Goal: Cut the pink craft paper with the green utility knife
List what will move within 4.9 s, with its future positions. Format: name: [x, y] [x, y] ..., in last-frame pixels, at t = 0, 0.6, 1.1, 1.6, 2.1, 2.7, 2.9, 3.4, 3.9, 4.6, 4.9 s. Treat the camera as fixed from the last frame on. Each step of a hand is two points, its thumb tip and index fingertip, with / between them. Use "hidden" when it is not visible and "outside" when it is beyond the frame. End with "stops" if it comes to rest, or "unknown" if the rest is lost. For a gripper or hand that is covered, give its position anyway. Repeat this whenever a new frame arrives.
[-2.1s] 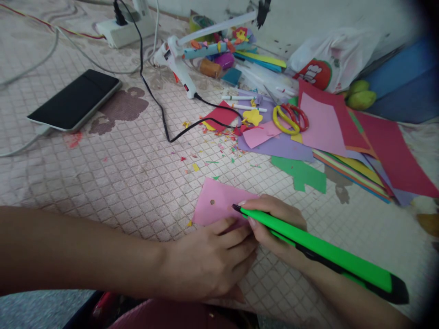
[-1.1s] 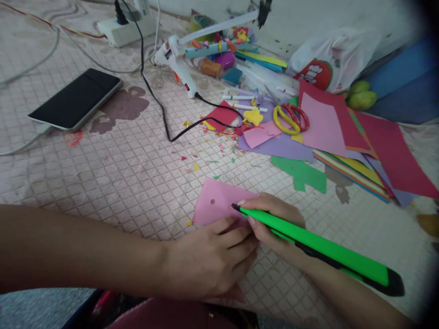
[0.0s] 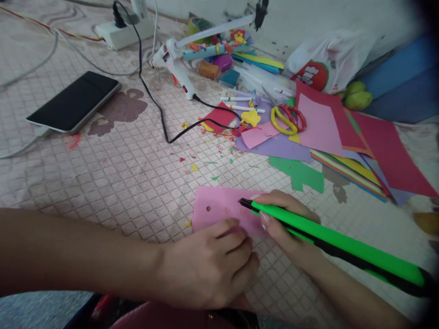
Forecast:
green utility knife: [332, 244] [321, 248] [318, 248] [319, 250] [319, 250] [316, 252] [316, 250] [320, 252] [318, 260] [318, 254] [316, 254]
left hand: [260, 308]/[260, 262] [255, 299]/[262, 258] stops
right hand: [264, 212]/[256, 204] [252, 215]/[243, 212] [251, 216]/[240, 213] [252, 217]/[242, 212] [251, 217]/[241, 213] [248, 218]/[238, 212] [249, 218]/[240, 213] [250, 218]/[242, 213] [248, 222]/[237, 213] [250, 219]/[240, 213] [248, 218]/[238, 213]

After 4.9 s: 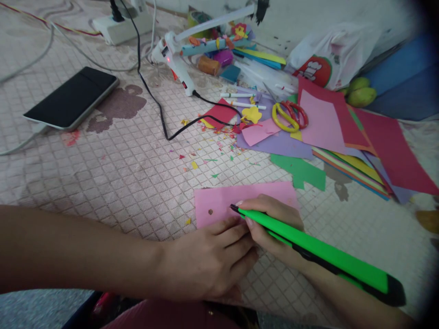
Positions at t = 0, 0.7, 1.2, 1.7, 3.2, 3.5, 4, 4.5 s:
green utility knife: [317, 252] [351, 241] [320, 224] [314, 230] [308, 233] [325, 243] [313, 241] [311, 240]
pink craft paper with a hole: [243, 207] [240, 198] [236, 197] stops
left hand: [254, 298]/[261, 253] [251, 308]/[264, 252] [240, 321]/[258, 249] [240, 316]/[256, 252] [239, 310]/[256, 251] stops
right hand: [248, 216]/[238, 211] [274, 207]/[270, 195] [257, 204]/[250, 195] [250, 208]/[242, 203] [247, 211]/[239, 206] [253, 211]/[245, 204] [247, 212]/[239, 204] [246, 213]/[238, 205]

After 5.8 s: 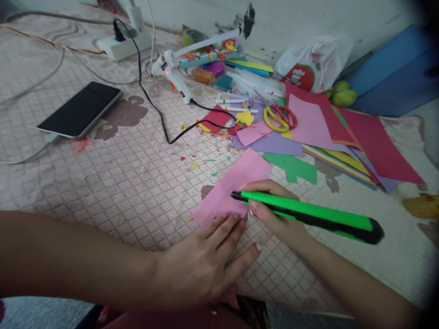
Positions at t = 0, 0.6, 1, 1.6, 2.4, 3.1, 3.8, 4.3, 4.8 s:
green utility knife: [307, 212] [352, 214] [328, 232] [305, 230] [302, 230] [305, 228] [301, 223] [299, 222] [318, 218]
left hand: [246, 305]/[258, 245] [229, 187]/[234, 190] [224, 211]/[240, 188] [222, 208]/[239, 188] [222, 208]/[239, 189] [222, 209]/[238, 188] [222, 210]/[239, 188] [223, 209]/[240, 188] [225, 215]/[235, 186]
right hand: [252, 201]/[245, 192] [288, 185]/[286, 176] [259, 209]/[252, 199] [246, 207]/[239, 200] [244, 208]/[236, 200] [248, 207]/[240, 201] [246, 205]/[237, 201] [244, 207]/[234, 203] [258, 202]/[251, 193]

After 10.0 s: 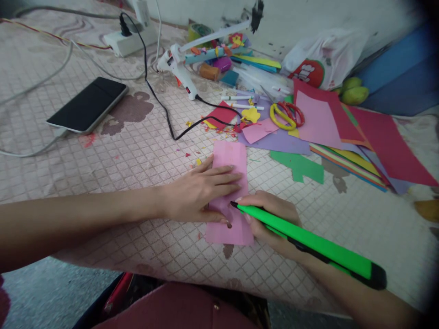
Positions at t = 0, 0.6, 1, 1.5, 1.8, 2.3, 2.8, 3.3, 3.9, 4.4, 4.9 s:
green utility knife: [308, 240] [313, 236] [311, 239] [321, 236] [317, 235] [311, 235] [310, 237] [315, 236] [312, 235] [320, 240] [316, 238]
left hand: [228, 222]/[245, 187] [230, 225]/[244, 189] [231, 226]/[244, 189] [234, 230]/[238, 186] [226, 218]/[244, 190] unknown

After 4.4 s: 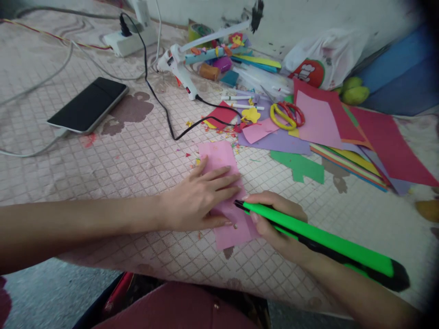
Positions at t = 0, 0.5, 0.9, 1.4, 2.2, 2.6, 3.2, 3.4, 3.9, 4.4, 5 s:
green utility knife: [320, 239] [317, 237] [315, 237] [321, 240] [314, 244] [328, 236] [328, 242] [329, 242] [335, 238] [321, 238] [319, 236]
left hand: [230, 222]/[244, 190] [228, 217]/[241, 189] [228, 217]/[241, 189] [228, 218]/[240, 189] [231, 220]/[237, 187] [221, 213]/[242, 187] [231, 216]/[240, 189] [230, 213]/[241, 191] [232, 213]/[242, 192] [234, 218]/[242, 192] [234, 217]/[241, 192]
right hand: [254, 212]/[246, 204] [253, 213]/[244, 205] [252, 212]/[243, 205] [254, 213]/[246, 204] [252, 215]/[242, 206] [258, 209]/[250, 201] [258, 212]/[250, 203] [259, 212]/[252, 203] [262, 209]/[255, 201] [257, 209]/[251, 198] [258, 207]/[250, 198]

